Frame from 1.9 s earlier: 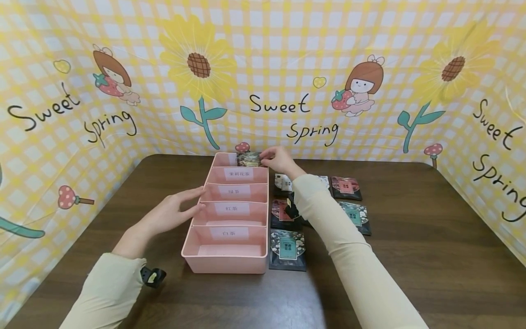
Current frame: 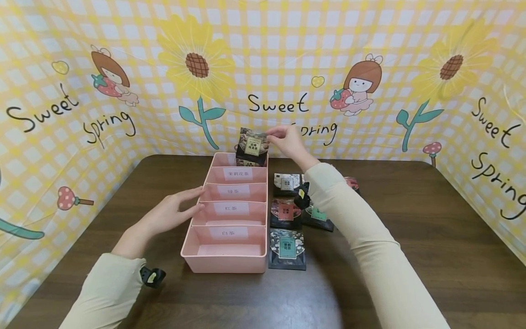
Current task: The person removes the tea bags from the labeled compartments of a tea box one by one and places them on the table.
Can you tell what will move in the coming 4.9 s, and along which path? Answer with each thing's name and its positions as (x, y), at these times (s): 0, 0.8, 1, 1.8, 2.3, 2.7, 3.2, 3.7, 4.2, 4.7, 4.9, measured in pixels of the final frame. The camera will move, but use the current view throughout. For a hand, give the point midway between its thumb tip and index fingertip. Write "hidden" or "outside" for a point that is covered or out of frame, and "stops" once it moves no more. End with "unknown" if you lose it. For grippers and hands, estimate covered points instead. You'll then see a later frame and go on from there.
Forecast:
dark tea bag with yellow label: (253, 144) (258, 144) (261, 147) (275, 157) (280, 164) (285, 169) (293, 176) (302, 183) (310, 193) (316, 206) (319, 211)
right hand: (257, 136) (263, 136) (266, 137) (281, 147) (286, 152) (293, 157) (301, 164) (311, 171) (319, 181) (325, 193) (326, 197)

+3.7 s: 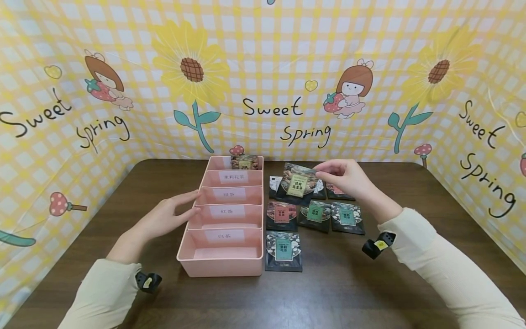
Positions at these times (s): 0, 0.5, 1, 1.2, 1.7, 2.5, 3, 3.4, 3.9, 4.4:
dark tea bag with yellow label: (297, 185) (305, 195) (312, 207) (314, 212) (316, 222) (319, 236) (321, 244) (322, 249) stops
right hand: (305, 173) (314, 183) (319, 194) (321, 199) (324, 208) (325, 220) (324, 227) (322, 230) stops

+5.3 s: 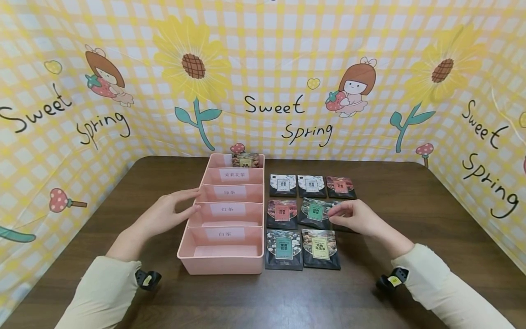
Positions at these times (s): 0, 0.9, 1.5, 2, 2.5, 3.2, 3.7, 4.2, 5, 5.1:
right hand: (319, 217) (303, 190) (285, 168) (273, 159) (264, 152) (254, 154) stops

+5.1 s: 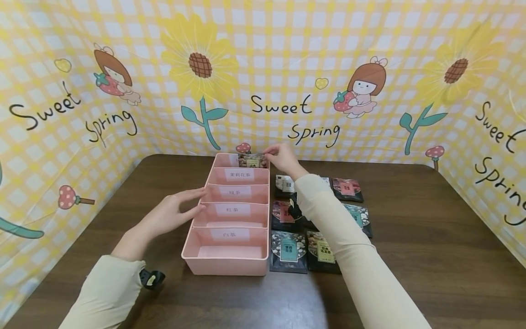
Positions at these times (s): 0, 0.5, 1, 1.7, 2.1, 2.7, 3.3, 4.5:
dark tea bag with yellow label: (252, 161) (254, 157) (256, 150) (264, 151) (270, 153) (279, 156) (289, 163) (309, 180)
right hand: (255, 155) (258, 147) (262, 139) (269, 140) (276, 141) (286, 144) (295, 151) (316, 166)

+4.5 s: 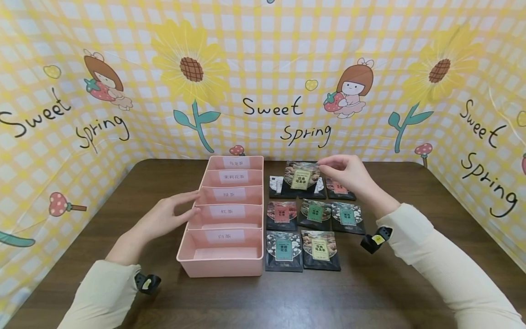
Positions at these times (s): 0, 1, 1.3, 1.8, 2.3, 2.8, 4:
dark tea bag with yellow label: (301, 179) (326, 191) (336, 196) (345, 208) (350, 217) (354, 227) (358, 251)
right hand: (308, 166) (333, 178) (343, 183) (353, 192) (357, 201) (359, 211) (357, 234)

